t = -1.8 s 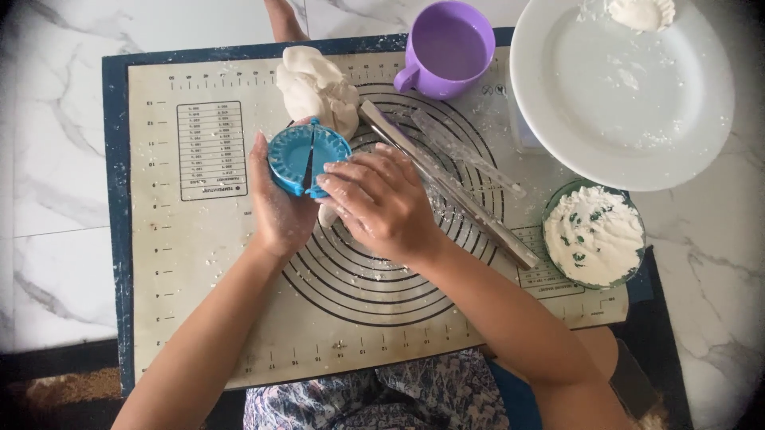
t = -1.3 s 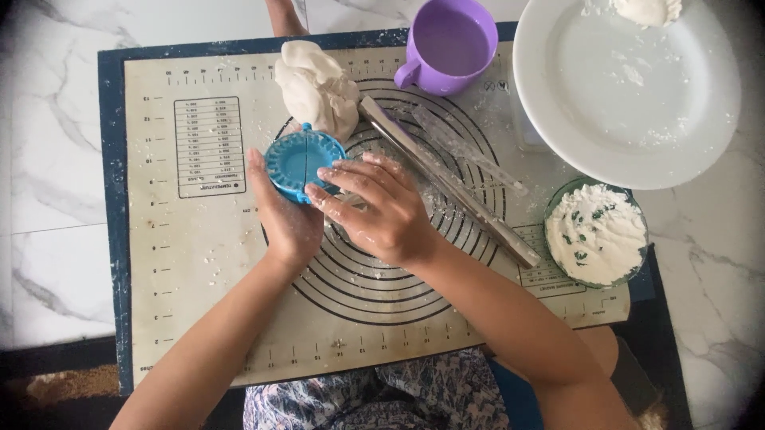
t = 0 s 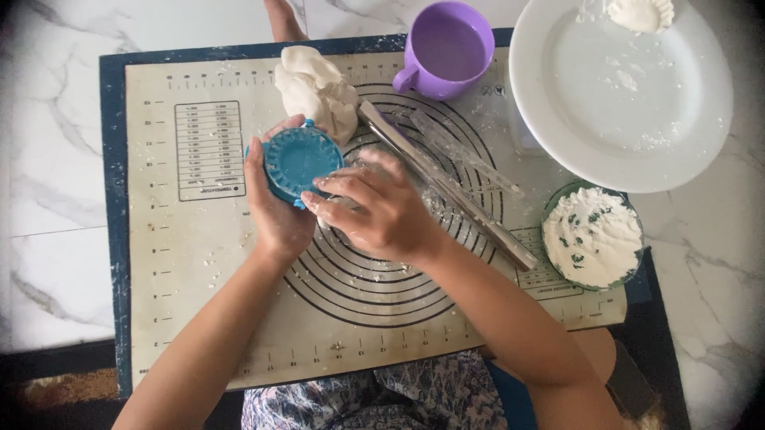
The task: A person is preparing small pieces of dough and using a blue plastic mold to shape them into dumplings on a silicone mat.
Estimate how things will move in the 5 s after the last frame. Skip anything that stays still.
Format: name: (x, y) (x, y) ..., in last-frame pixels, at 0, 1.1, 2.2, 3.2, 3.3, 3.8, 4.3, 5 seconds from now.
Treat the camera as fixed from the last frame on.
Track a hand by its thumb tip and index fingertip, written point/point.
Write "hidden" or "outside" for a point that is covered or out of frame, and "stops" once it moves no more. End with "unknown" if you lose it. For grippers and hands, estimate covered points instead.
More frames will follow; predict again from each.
blue plastic dumpling mold: (302, 162) (312, 183) (312, 186) (311, 185) (313, 187) (321, 198) (303, 188) (301, 191)
clear plastic knife: (465, 153) (437, 129) (363, 167) (356, 170) (353, 169) (354, 175) (373, 176) (380, 176)
left hand: (252, 151)/(297, 121) (257, 149)/(321, 140) (264, 169)/(309, 144) (281, 176)/(304, 143) (288, 181)/(306, 145) (285, 187)/(307, 157) (259, 177)/(300, 145) (260, 174)/(306, 146)
right hand: (320, 202)/(312, 211) (449, 154)/(460, 145) (373, 179)/(373, 167) (365, 177)/(364, 171) (366, 182)/(364, 171) (363, 184)/(357, 176) (362, 172)/(361, 179) (360, 178)/(373, 180)

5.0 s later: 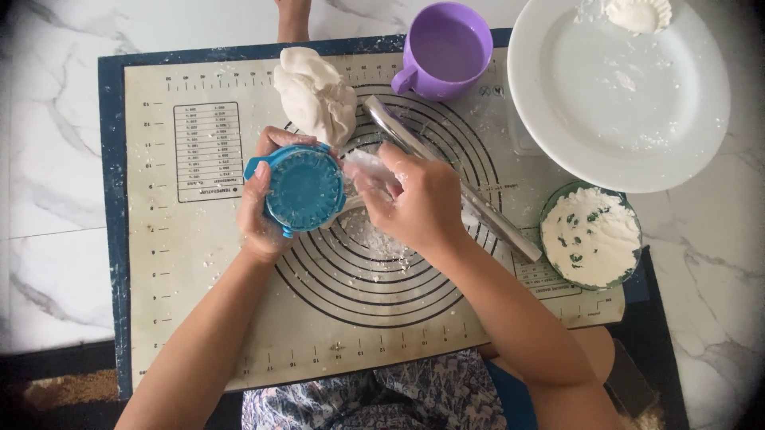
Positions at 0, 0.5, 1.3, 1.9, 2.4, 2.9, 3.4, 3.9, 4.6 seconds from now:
clear plastic knife: (380, 173) (353, 168) (344, 175) (350, 176) (353, 191) (350, 189) (349, 187) (353, 186) (403, 274)
left hand: (260, 170)/(306, 143) (269, 174)/(310, 149) (288, 169)/(312, 145) (292, 179)/(321, 153) (315, 189)/(322, 145) (285, 179)/(302, 139) (286, 184)/(298, 138) (317, 201)/(312, 150) (299, 188)/(318, 143)
right hand: (360, 175)/(373, 177) (354, 178)/(353, 176) (360, 191)/(352, 188) (359, 178)/(357, 184) (349, 196)/(352, 216) (333, 190)/(361, 223) (337, 193)/(344, 217) (338, 182)/(354, 206) (332, 207)/(335, 234)

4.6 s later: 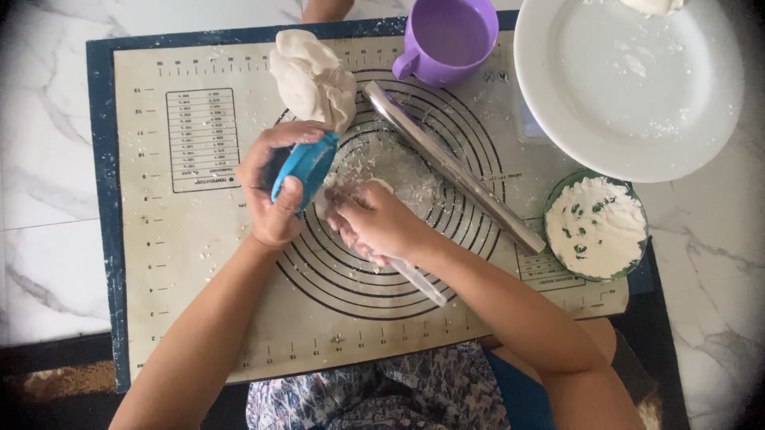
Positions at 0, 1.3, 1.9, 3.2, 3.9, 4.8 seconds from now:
blue plastic dumpling mold: (307, 171) (312, 168) (301, 170) (301, 172) (301, 165) (248, 132)
clear plastic knife: (406, 270) (436, 195) (428, 189) (428, 180) (483, 174) (444, 120)
left hand: (299, 183)/(318, 135) (288, 160)/(323, 125) (273, 173)/(308, 132) (292, 177)/(309, 139) (272, 151)/(305, 122) (185, 101)/(204, 87)
right hand: (333, 202)/(336, 229) (325, 209)/(332, 198) (320, 210)/(322, 199) (332, 203)/(334, 200) (384, 156)/(382, 125) (448, 134)/(453, 125)

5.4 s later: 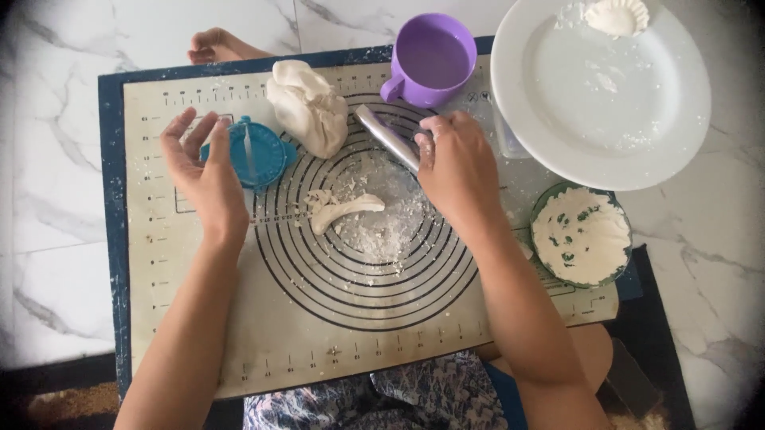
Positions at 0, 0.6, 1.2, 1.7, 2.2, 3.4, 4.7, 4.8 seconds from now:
clear plastic knife: (508, 229) (465, 177) stops
left hand: (222, 125)/(190, 109) (218, 133)/(199, 96) (331, 146)/(279, 100) (318, 149)/(290, 110) (315, 149)/(288, 108) (326, 152)/(289, 103) (330, 234)/(335, 178) (333, 232)/(333, 180)
right hand: (424, 136)/(424, 129) (370, 147)/(369, 113) (313, 121)/(315, 64) (313, 119)/(310, 76) (315, 122)/(314, 90) (328, 103)/(322, 85) (367, 212)/(350, 170) (371, 206)/(348, 175)

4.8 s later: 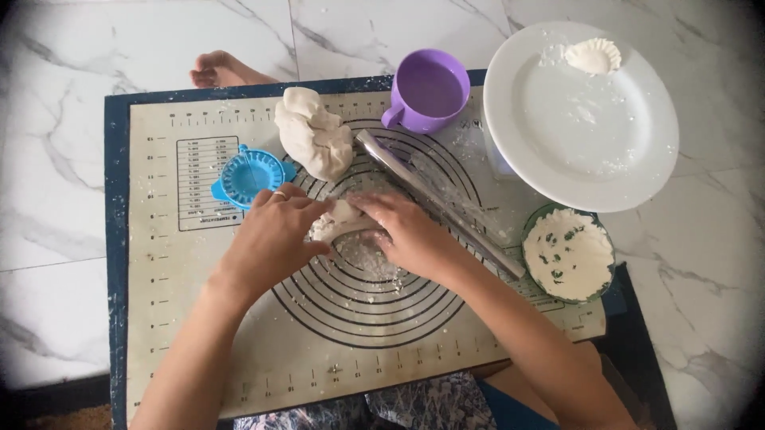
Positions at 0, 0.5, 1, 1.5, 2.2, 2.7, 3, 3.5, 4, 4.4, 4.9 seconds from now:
small strip of dough: (342, 221) (346, 212) (352, 210) (345, 211) (348, 203) (347, 201) (346, 192) (342, 197) (330, 244) (322, 244) (307, 216)
left hand: (332, 256)/(332, 206) (339, 231)/(332, 204) (339, 220)/(334, 203) (344, 234)/(337, 199) (341, 202)/(335, 201) (311, 193)/(302, 173) (310, 194)/(305, 177) (323, 208)/(318, 186) (310, 193)/(302, 173) (305, 182)/(291, 166) (277, 158)/(270, 154)
right hand: (369, 231)/(348, 201) (360, 237)/(354, 203) (369, 244)/(358, 195) (359, 231)/(351, 205) (363, 211)/(348, 196) (364, 212)/(358, 191) (365, 207)/(357, 183) (366, 205)/(349, 186) (356, 258)/(342, 237) (339, 252)/(329, 237) (309, 221)/(303, 208)

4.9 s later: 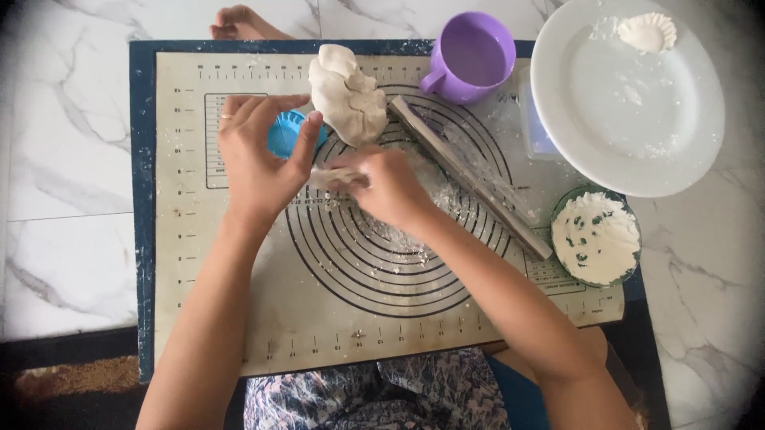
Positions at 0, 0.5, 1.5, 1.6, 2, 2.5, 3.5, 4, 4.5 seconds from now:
small strip of dough: (337, 178) (330, 209) (391, 224) (391, 225) (386, 173) (378, 183) (387, 188) stops
left hand: (317, 112)/(308, 107) (323, 120)/(311, 113) (337, 132)/(325, 126) (336, 133)/(324, 127) (352, 169)/(350, 149) (358, 195)/(359, 164) (360, 182)/(370, 136) (372, 189)/(375, 135) (373, 180)/(382, 147)
right hand: (337, 184)/(332, 170) (338, 225)/(333, 201) (393, 231)/(385, 217) (395, 232)/(385, 218) (379, 183)/(376, 163) (394, 204)/(388, 176) (443, 79)/(440, 73) (394, 171)/(368, 133) (451, 69)/(466, 89)

